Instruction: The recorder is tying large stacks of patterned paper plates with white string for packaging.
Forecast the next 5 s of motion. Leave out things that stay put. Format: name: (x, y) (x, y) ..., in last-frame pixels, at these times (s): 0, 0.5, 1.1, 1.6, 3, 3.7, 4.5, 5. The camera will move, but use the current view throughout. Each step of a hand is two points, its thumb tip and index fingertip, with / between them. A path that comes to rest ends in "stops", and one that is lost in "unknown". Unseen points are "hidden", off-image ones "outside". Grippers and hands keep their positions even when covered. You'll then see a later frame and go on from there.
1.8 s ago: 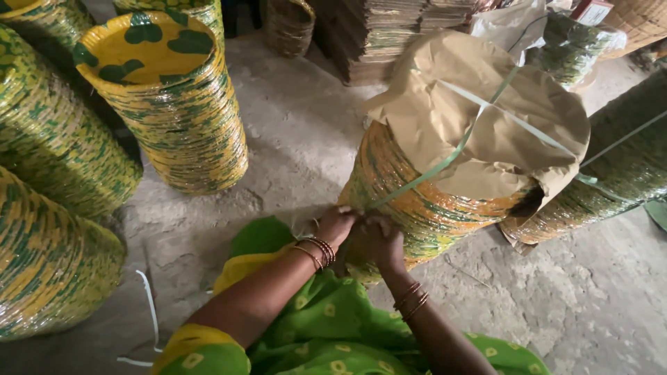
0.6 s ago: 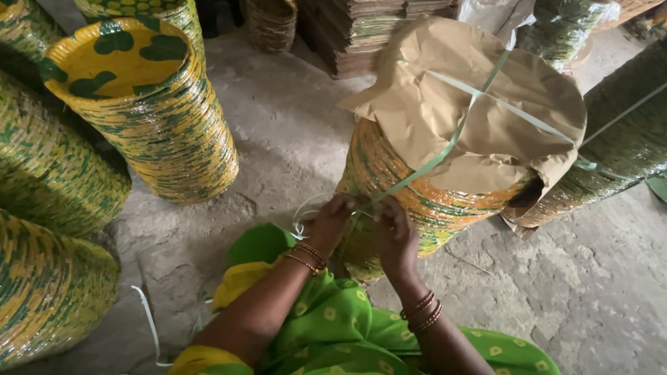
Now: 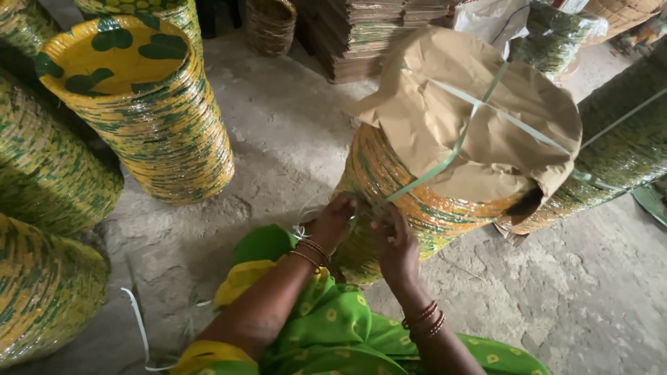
pale green-white packing string: (373, 207) (381, 209) (389, 210) (394, 213) (402, 208) (396, 205) (385, 208) (386, 211)
paper plate stack with brown paper cover: (438, 174) (444, 173) (442, 172) (432, 166) (459, 170) (450, 163) (446, 162) (453, 165)
left hand: (354, 203)/(359, 204) (363, 203)/(367, 206) (371, 206)/(374, 199) (369, 200)/(376, 199) (383, 191)/(383, 188) (363, 182)/(363, 179) (366, 192)/(371, 183) (371, 207)/(376, 202)
right hand: (376, 223)/(384, 202) (382, 231)/(390, 209) (383, 227)/(391, 215) (375, 238)/(379, 233) (400, 218)/(397, 207) (392, 224)/(392, 210) (386, 216)/(388, 208) (385, 217)/(390, 215)

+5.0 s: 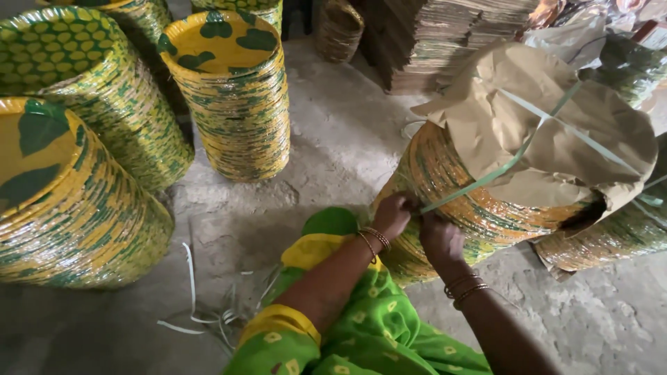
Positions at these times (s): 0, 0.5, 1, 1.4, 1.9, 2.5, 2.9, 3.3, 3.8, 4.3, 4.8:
paper plate stack with brown paper cover: (495, 175) (499, 176) (494, 173) (496, 175) (499, 180) (504, 178) (502, 179) (500, 180) (507, 180) (502, 177) (512, 180)
left hand: (408, 205)/(413, 202) (410, 221)/(422, 206) (411, 219)/(416, 209) (412, 221)/(418, 213) (415, 225)/(420, 218) (415, 220)/(422, 215) (423, 220)/(423, 214) (422, 221)/(419, 214) (426, 223)/(424, 217) (424, 220)/(418, 215) (448, 231)/(434, 214)
right hand: (421, 216)/(425, 215) (426, 216)/(428, 212) (423, 218)/(427, 217) (425, 222)/(430, 223) (422, 223)/(432, 229) (431, 239)/(433, 237) (442, 303)/(447, 303) unknown

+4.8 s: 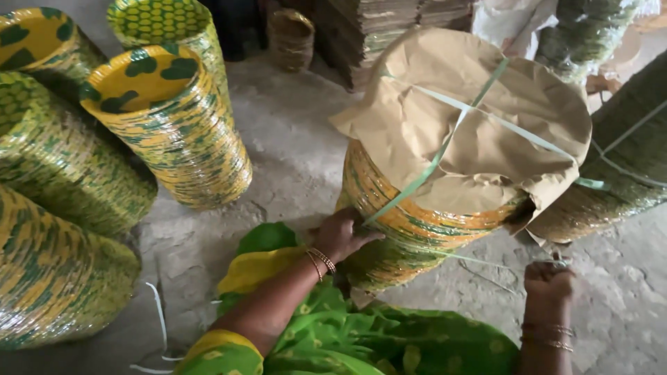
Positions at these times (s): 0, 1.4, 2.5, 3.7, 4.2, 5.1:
pale green-white packing string: (370, 222) (386, 208) (375, 218) (356, 213) stops
paper plate stack with brown paper cover: (438, 172) (441, 155) (438, 162) (412, 150) stops
left hand: (381, 236)/(369, 220) (386, 235)/(380, 216) (368, 222)/(369, 223) (340, 200)/(339, 211) (344, 205)/(342, 213) (346, 184)/(349, 188)

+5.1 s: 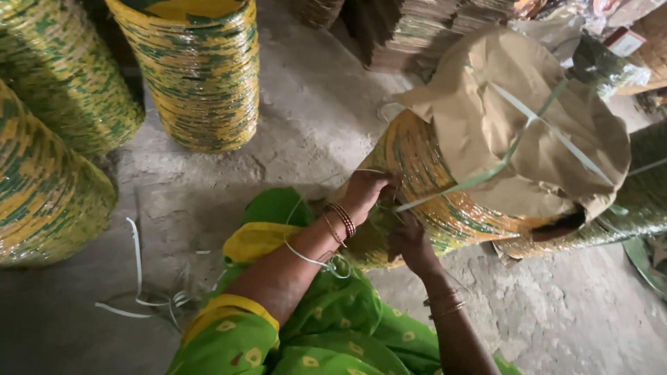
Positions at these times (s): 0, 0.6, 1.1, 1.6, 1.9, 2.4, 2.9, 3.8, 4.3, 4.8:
pale green-white packing string: (397, 209) (407, 209) (413, 215) (405, 216) (403, 221) (403, 216) (402, 206) (399, 214) (391, 212) (396, 215)
paper plate stack with brown paper cover: (474, 161) (485, 172) (484, 175) (487, 176) (482, 180) (482, 181) (476, 175) (473, 183) (461, 178) (467, 180)
left hand: (392, 178)/(393, 183) (386, 212)/(399, 201) (396, 217)/(403, 214) (404, 219)/(404, 213) (395, 216)/(402, 214) (408, 228)/(398, 215) (407, 211)/(398, 205) (407, 219)/(398, 215) stops
right hand: (393, 237)/(394, 206) (408, 218)/(406, 222) (405, 229)/(410, 229) (404, 280)/(404, 273) (464, 356)/(467, 355) unknown

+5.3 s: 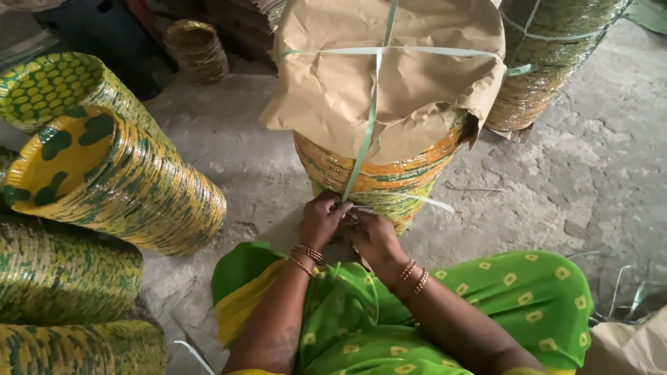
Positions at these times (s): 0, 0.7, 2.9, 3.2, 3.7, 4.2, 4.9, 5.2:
pale green-white packing string: (347, 198) (349, 198) (362, 198) (351, 204) (347, 197) (354, 197) (351, 203) (351, 203)
paper plate stack with brown paper cover: (380, 125) (384, 125) (399, 121) (404, 123) (395, 120) (388, 117) (380, 124) (383, 120)
left hand: (350, 203)/(341, 202) (350, 205)/(346, 201) (362, 201)/(357, 195) (371, 204)/(364, 199) (354, 203)/(355, 197) (355, 203)/(352, 197) (348, 210)/(352, 205) (352, 211)/(355, 202)
right hand: (354, 215)/(344, 212) (371, 206)/(365, 207) unknown

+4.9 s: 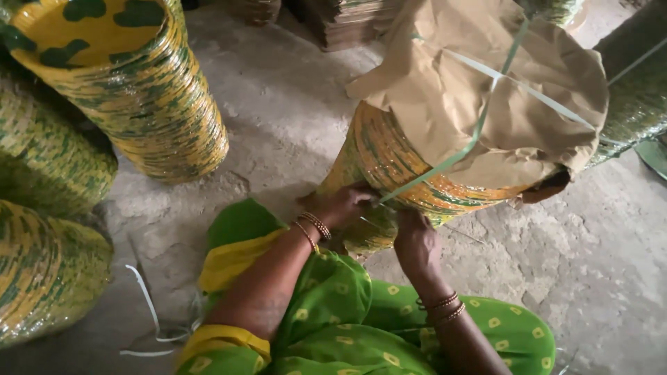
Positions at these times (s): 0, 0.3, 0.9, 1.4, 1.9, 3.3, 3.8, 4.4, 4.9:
pale green-white packing string: (380, 201) (381, 201) (380, 199) (385, 198) (381, 197) (417, 175) (377, 203) stops
right hand: (404, 222)/(398, 213) (403, 209)/(402, 210) (387, 211)/(386, 204) (382, 208)/(387, 200) (393, 213)/(391, 206) (120, 188)/(106, 187) outside (401, 211)/(401, 209) (391, 215)/(389, 212)

